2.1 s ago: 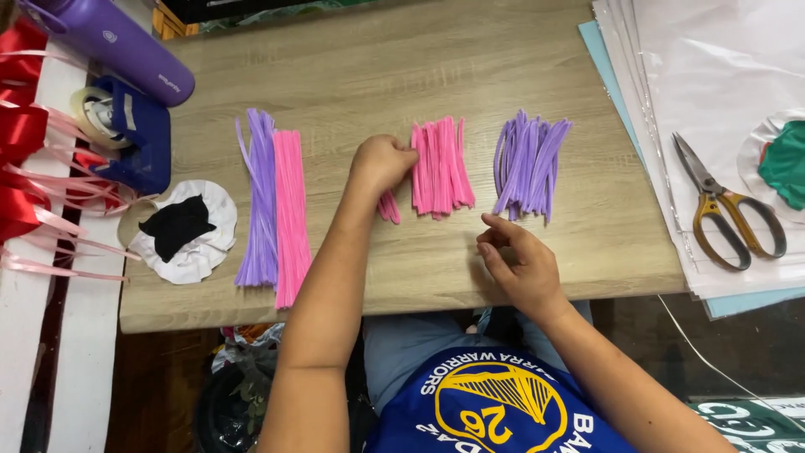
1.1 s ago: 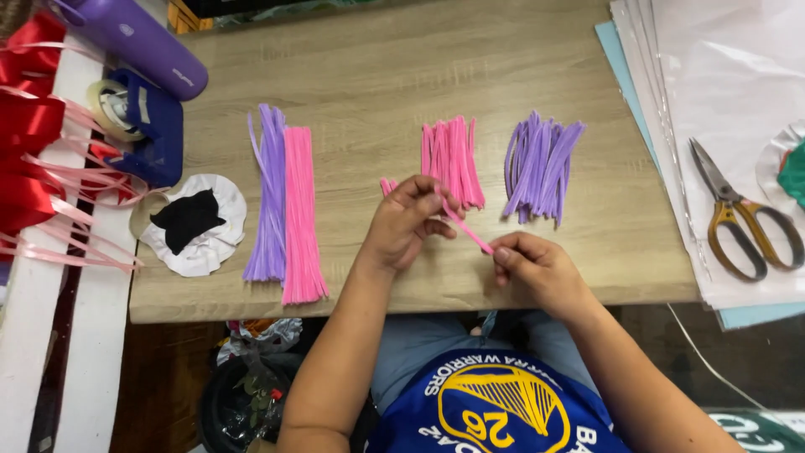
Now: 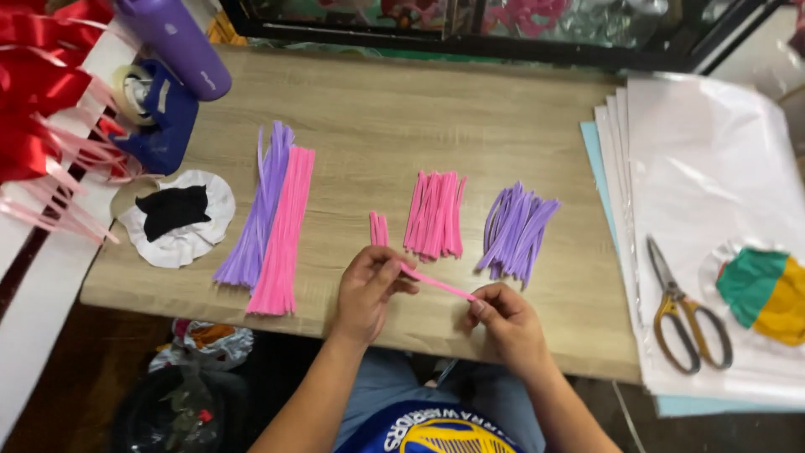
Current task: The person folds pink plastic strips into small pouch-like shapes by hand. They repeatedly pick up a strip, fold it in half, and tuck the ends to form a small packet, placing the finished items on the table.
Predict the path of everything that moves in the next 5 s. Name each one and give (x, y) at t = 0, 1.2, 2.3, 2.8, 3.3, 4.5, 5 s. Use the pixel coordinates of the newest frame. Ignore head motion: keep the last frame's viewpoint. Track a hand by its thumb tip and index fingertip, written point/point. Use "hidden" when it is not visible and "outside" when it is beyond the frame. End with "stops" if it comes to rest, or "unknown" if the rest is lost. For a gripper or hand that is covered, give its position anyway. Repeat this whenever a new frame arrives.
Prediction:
pink pipe cleaner strip: (438, 283) (462, 236) (466, 246) (466, 248) (446, 215) (467, 226) (466, 268)
left hand: (397, 264)/(397, 260) (439, 206)/(438, 197) (460, 213)/(460, 204) (459, 218)/(458, 207) (429, 202)/(429, 197) (435, 241)/(430, 235) (385, 225)/(372, 201)
right hand: (475, 303)/(475, 305) (486, 202)/(491, 193) (463, 220)/(468, 210) (467, 222)/(473, 213) (461, 231)/(470, 213) (484, 228)/(485, 226) (465, 256)/(467, 239)

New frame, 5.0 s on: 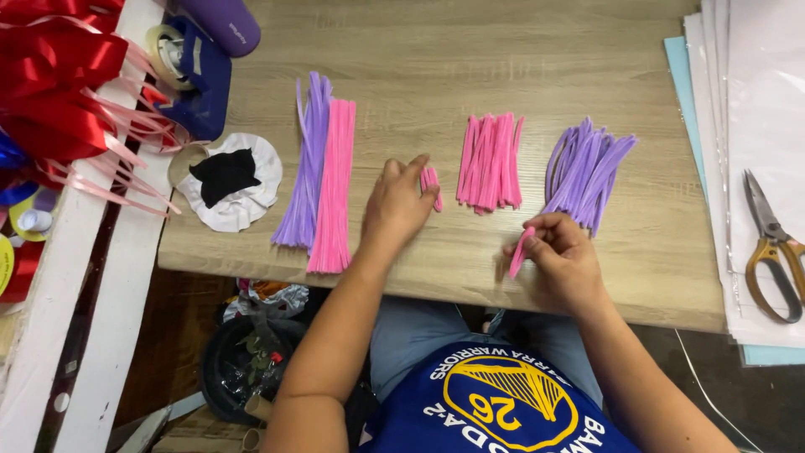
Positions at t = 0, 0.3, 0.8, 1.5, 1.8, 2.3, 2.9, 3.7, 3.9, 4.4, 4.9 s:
pink pipe cleaner strip: (519, 252) (522, 254) (499, 214) (498, 214) (492, 218) (487, 221) (457, 229) (384, 238) (395, 237) (402, 228) (388, 231)
folded pink pipe cleaner: (435, 189) (440, 199) (476, 200) (480, 207) (489, 204) (480, 195) (436, 190) (356, 203) (381, 199) (385, 189) (374, 191)
folded pink pipe cleaner: (425, 180) (425, 180) (425, 180) (425, 180) (425, 180) (425, 180) (425, 180) (419, 188) (417, 190) (414, 194) (414, 196)
left hand: (438, 190)/(427, 162) (440, 183)/(434, 174) (470, 179)/(464, 169) (486, 183)/(482, 177) (487, 173)/(483, 169) (475, 164)/(467, 159) (455, 217)/(457, 213) (379, 222)/(385, 220) (394, 220)/(396, 217) (397, 211)/(402, 210) (385, 213)/(390, 210)
right hand: (522, 239)/(527, 222) (519, 238)/(521, 220) (516, 217)/(530, 204) (515, 209)/(526, 204) (494, 216)/(507, 189) (484, 239)/(495, 248) (459, 248)/(463, 255) (419, 207)/(425, 198) (424, 221)/(429, 210) (425, 222)/(428, 204) (431, 206)/(433, 200)

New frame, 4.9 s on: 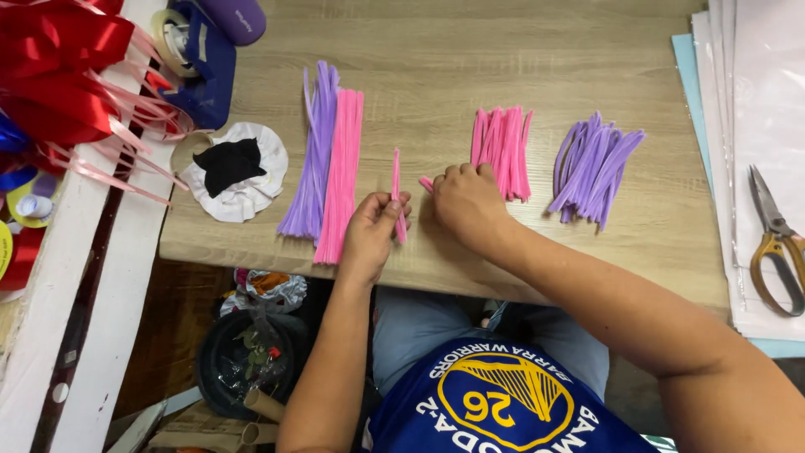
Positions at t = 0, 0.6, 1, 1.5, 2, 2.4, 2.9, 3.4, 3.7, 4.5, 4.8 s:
pink pipe cleaner strip: (400, 220) (467, 220) (503, 230) (502, 235) (504, 224) (509, 220) (510, 210) (512, 208) (513, 214) (514, 220) (518, 219)
folded pink pipe cleaner: (396, 174) (462, 168) (495, 178) (502, 180) (511, 182) (516, 179) (511, 174) (517, 172) hidden hidden hidden
folded pink pipe cleaner: (428, 185) (487, 193) (521, 191) (538, 199) (528, 207) (524, 210) hidden hidden hidden hidden hidden
left hand: (397, 201)/(402, 199) (466, 205)/(468, 199) (497, 212)/(501, 207) (503, 219)/(505, 211) (508, 220)/(509, 211) (511, 220)/(511, 212) (515, 216)/(515, 208) (516, 213)/(514, 206) (517, 213)/(517, 215) (517, 224)/(516, 215) (516, 230)/(516, 227)
right hand: (442, 196)/(444, 191) (502, 184)/(487, 185) (526, 179)/(522, 175) (550, 193)/(555, 179) (540, 185)/(528, 185) (534, 199)/(544, 180) (524, 206)/(524, 185) (520, 208)/(522, 195) (539, 207)/(529, 189) (522, 202)/(521, 201) (526, 205)/(525, 201)

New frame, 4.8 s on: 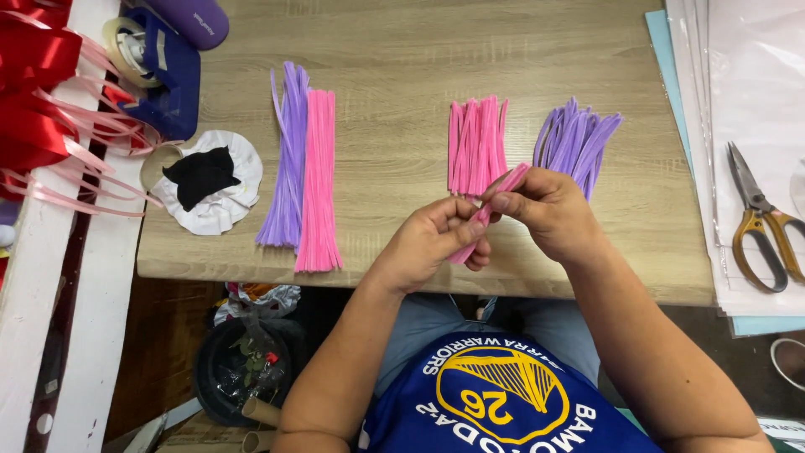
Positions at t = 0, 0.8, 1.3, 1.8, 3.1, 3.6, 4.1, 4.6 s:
pink pipe cleaner strip: (484, 214) (501, 199) (490, 215) (489, 216) (505, 212) (508, 212) (501, 221) (505, 221)
left hand: (482, 226)/(483, 222) (480, 217)/(477, 206) (477, 214)/(483, 206) (488, 219)/(485, 208) (479, 223)/(487, 227) (470, 226)/(474, 241) (493, 230)/(495, 223) (495, 225)/(497, 231)
right hand: (492, 199)/(491, 195) (486, 224)/(486, 206) (490, 222)/(489, 221) (487, 229)/(490, 227) (516, 200)/(512, 198) (516, 200)/(510, 200) (509, 209)/(508, 210) (511, 214)/(509, 215)

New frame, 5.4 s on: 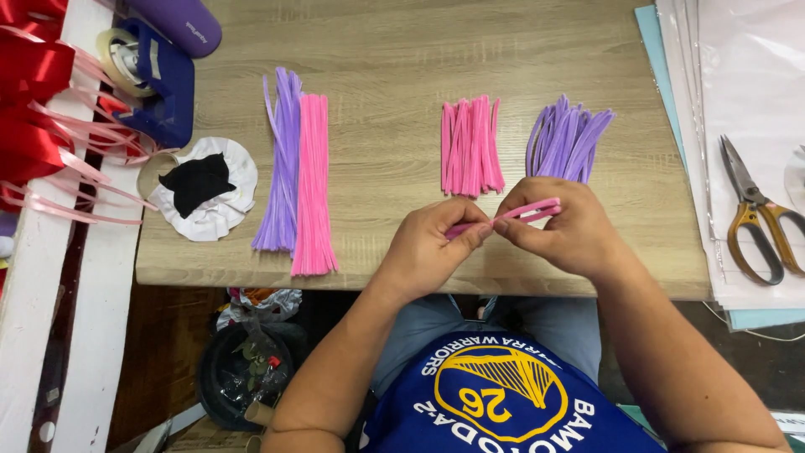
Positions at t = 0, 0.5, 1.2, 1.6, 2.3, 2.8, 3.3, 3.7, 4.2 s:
pink pipe cleaner strip: (501, 220) (509, 216) (509, 219) (505, 225) (508, 222) (503, 233) (499, 227) (504, 211) (500, 199)
left hand: (491, 229)/(489, 226) (489, 229)/(488, 234) (500, 232)/(498, 230) (496, 229)/(496, 232) (506, 232)/(503, 216) (507, 218)/(503, 210) (497, 213)/(497, 208) (504, 193)/(502, 193) (498, 177)/(499, 176)
right hand: (497, 223)/(502, 219) (510, 233)/(513, 213) (512, 232)/(522, 231) (522, 214)/(526, 194) (515, 228)/(522, 227) (518, 223)/(534, 220) (513, 205)/(513, 209) (513, 201)/(509, 194) (512, 197)/(504, 194)

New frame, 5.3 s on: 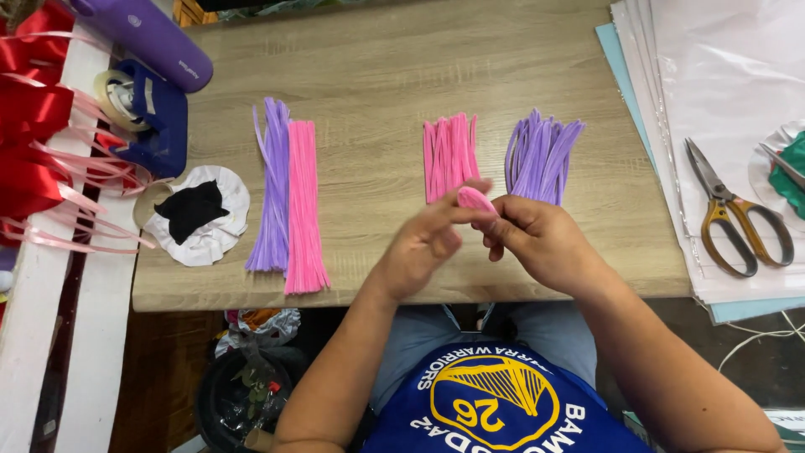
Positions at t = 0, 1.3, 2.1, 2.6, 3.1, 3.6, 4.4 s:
pink pipe cleaner strip: (475, 201) (471, 198) (459, 209) (452, 199) (449, 197) (444, 195) (437, 215)
left hand: (460, 235)/(494, 218) (456, 208)/(500, 202) (438, 221)/(484, 190) (432, 215)/(469, 172) (435, 217)/(468, 173) (434, 216)/(466, 169) (450, 219)/(452, 215)
right hand: (488, 221)/(477, 231) (470, 225)/(458, 247) (462, 240)/(460, 219) (465, 222)/(479, 188) (469, 213)/(475, 197) (472, 203)/(476, 194) (464, 211)/(464, 206)

